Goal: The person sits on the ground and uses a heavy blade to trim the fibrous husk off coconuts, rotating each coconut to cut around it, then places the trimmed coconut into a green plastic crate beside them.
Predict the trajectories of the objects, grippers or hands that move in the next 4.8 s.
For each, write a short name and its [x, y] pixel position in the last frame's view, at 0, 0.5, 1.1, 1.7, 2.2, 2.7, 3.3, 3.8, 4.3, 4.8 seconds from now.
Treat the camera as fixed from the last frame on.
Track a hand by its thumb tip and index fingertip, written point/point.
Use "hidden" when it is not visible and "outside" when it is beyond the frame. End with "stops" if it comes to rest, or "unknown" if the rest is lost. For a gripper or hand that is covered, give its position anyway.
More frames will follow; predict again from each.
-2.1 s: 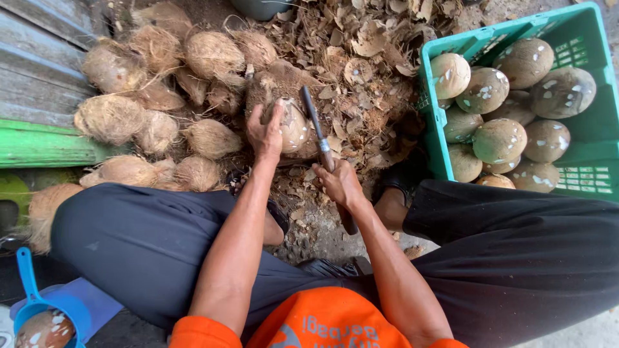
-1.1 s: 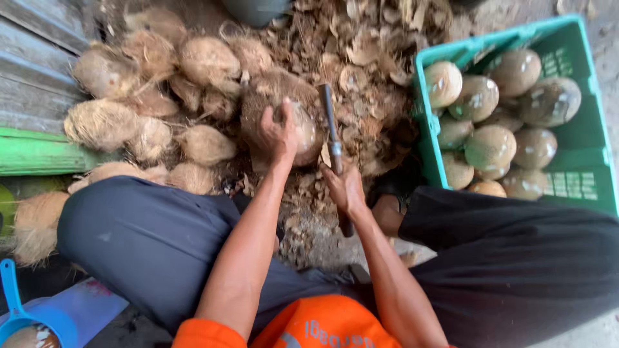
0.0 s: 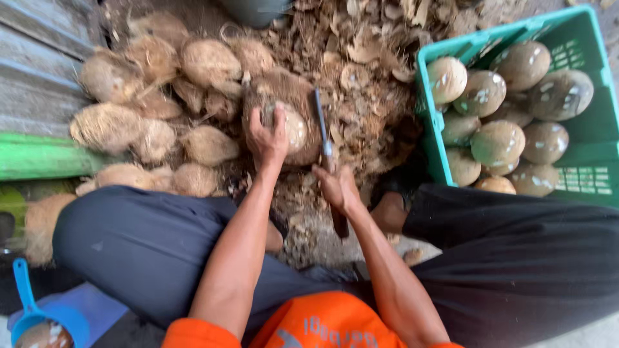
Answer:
cleaver with wooden handle: [326, 148] [324, 154] [340, 126] [324, 156] [330, 152] [330, 139] [328, 147] [328, 143] [329, 148] [346, 123]
left hand: [279, 108]/[270, 112] [270, 111]/[260, 115] [285, 112]/[276, 117] [279, 114]/[273, 113] [269, 112]/[269, 111] [271, 115]/[268, 116] [271, 114]/[261, 109] [287, 103]/[287, 104] stops
right hand: [316, 164]/[322, 171] [318, 173]/[324, 185] [325, 157]/[333, 170] [318, 177]/[327, 186] [318, 170]/[324, 180] [317, 166]/[323, 178] [314, 165]/[321, 159] [313, 157]/[327, 172] [316, 161]/[331, 176] [323, 152]/[330, 172]

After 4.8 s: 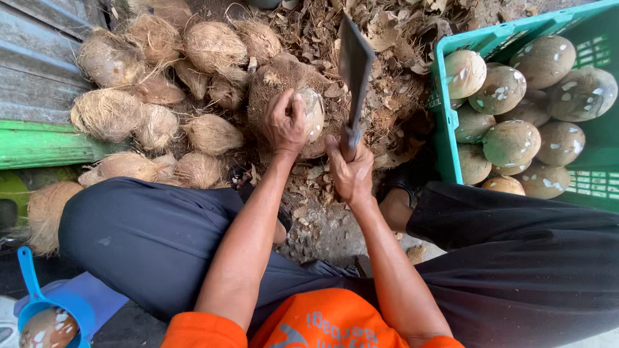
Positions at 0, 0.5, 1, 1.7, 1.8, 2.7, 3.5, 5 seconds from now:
cleaver with wooden handle: [354, 111] [331, 140] [331, 135] [333, 138] [333, 138] [332, 133] [331, 138] [335, 127]
smooth coconut with white nicks: [307, 114] [299, 114] [291, 114] [306, 113] [306, 114] [285, 111] [297, 115] [307, 112]
left hand: [294, 96]/[292, 92] [287, 101]/[284, 94] [274, 93]/[272, 101] [297, 94]/[290, 103] [297, 97]/[289, 102] [281, 93]/[270, 103] [293, 100]/[275, 103] [296, 88]/[297, 100]
right hand: [329, 141]/[335, 162] [323, 159]/[334, 165] [320, 158]/[328, 166] [321, 156]/[332, 171] [321, 156]/[334, 171] [320, 157]/[328, 167] [323, 159]/[332, 170] [322, 147]/[331, 161]

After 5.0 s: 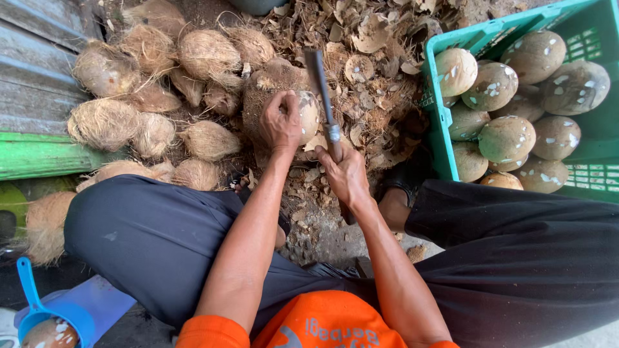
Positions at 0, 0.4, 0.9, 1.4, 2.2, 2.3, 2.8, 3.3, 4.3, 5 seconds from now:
cleaver with wooden handle: [331, 130] [331, 138] [321, 145] [331, 138] [324, 142] [331, 138] [339, 132] [329, 138] [328, 136] [340, 126]
smooth coconut with white nicks: [303, 116] [302, 119] [290, 119] [298, 122] [298, 121] [298, 121] [300, 123] [290, 118] [297, 117] [302, 119]
left hand: [291, 93]/[293, 105] [290, 95]/[293, 99] [284, 98]/[269, 96] [288, 97]/[285, 106] [289, 99]/[281, 99] [291, 98]/[283, 95] [290, 99]/[283, 96] [282, 98]/[273, 98] [284, 89]/[289, 101] [286, 95]/[291, 106]
right hand: [319, 150]/[328, 163] [321, 151]/[331, 168] [312, 163]/[326, 177] [319, 151]/[332, 169] [312, 161]/[322, 174] [320, 161]/[330, 173] [324, 155]/[328, 160] [319, 161]/[326, 173] [313, 151]/[323, 169] [325, 151]/[334, 168]

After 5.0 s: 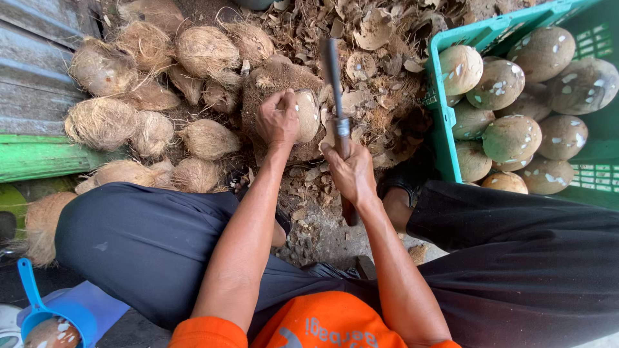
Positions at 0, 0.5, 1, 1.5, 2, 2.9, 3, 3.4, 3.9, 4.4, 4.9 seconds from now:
cleaver with wooden handle: [341, 124] [347, 119] [345, 116] [349, 118] [338, 130] [339, 129] [328, 133] [376, 120] [317, 137] [325, 139] [341, 134]
smooth coconut with white nicks: [303, 116] [303, 116] [303, 115] [304, 117] [304, 117] [271, 108] [269, 108] [286, 115] [288, 115] [291, 117] [283, 115]
left hand: [287, 91]/[292, 103] [287, 91]/[292, 103] [286, 91]/[291, 104] [290, 92]/[296, 103] [289, 92]/[293, 103] [293, 109]/[255, 87] [291, 106]/[250, 87] [287, 103]/[273, 91] [276, 88]/[274, 94] [283, 93]/[281, 96] [279, 97]/[265, 90]
right hand: [326, 149]/[335, 167] [328, 145]/[334, 159] [328, 141]/[336, 158] [330, 145]/[341, 160] [323, 155]/[331, 168] [325, 146]/[330, 157] [315, 154]/[324, 166] [360, 139]/[363, 150] [312, 155]/[317, 167] [325, 155]/[334, 165] [331, 154]/[341, 166]

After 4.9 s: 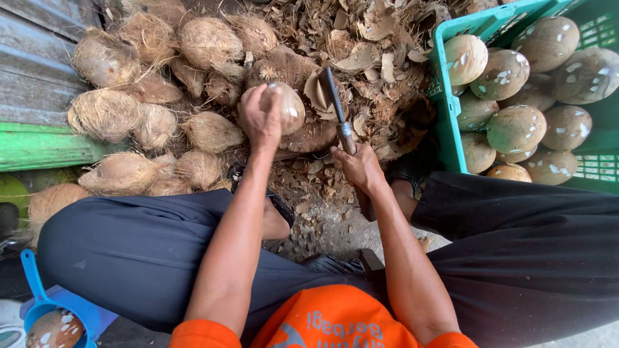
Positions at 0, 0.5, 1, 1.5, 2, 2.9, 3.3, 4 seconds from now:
cleaver with wooden handle: [343, 129] [332, 131] [321, 121] [334, 119] [348, 136] [340, 174] [417, 109] [360, 104]
smooth coconut with white nicks: [285, 108] [268, 98] [472, 108] [489, 158] stops
coconut with fibrous husk: [106, 59] [106, 59] [106, 59] [106, 59] [106, 59] [141, 50] [253, 82] [304, 96]
left hand: [281, 92]/[267, 85] [254, 83]/[242, 85] [482, 124]/[461, 77] [447, 138]/[440, 116] [243, 68]/[236, 64] [168, 76]/[116, 36] [281, 97]/[253, 70] [310, 113]/[273, 69]
right hand: [333, 149]/[344, 161] [318, 151]/[324, 160] [309, 150]/[319, 162] [317, 145]/[327, 155] [327, 152]/[334, 160] [340, 197]/[349, 204] [389, 129]/[393, 134] [348, 134]/[351, 134]

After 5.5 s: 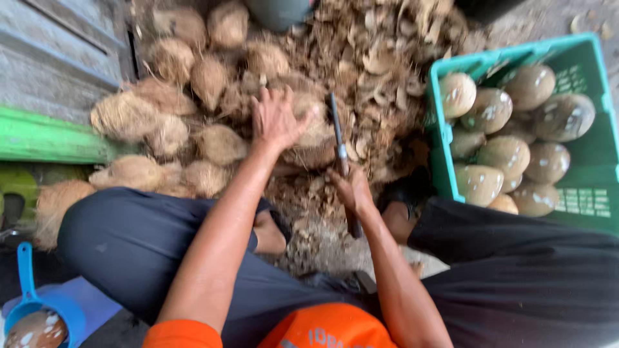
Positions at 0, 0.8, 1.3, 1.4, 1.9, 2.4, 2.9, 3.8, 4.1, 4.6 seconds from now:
cleaver with wooden handle: [341, 151] [396, 114] [419, 103] [455, 96] [419, 97] [353, 132] [373, 120] [404, 107] [358, 131] [368, 122]
left hand: [316, 114]/[289, 86] [304, 107]/[287, 97] [304, 108]/[290, 107] [306, 110]/[292, 108] [307, 113]/[294, 106] [316, 149]/[294, 95] [299, 107]/[284, 108] [286, 104]/[284, 114] [281, 101]/[284, 117] [278, 109]/[283, 122]
right hand: [329, 171]/[337, 177] [370, 142]/[374, 157] [378, 136]/[380, 156] [385, 135]/[383, 156] [368, 132]/[365, 156] [340, 155]/[348, 155] [348, 145]/[350, 150] [352, 142]/[354, 165] [342, 158]/[345, 168] [343, 154]/[344, 163]

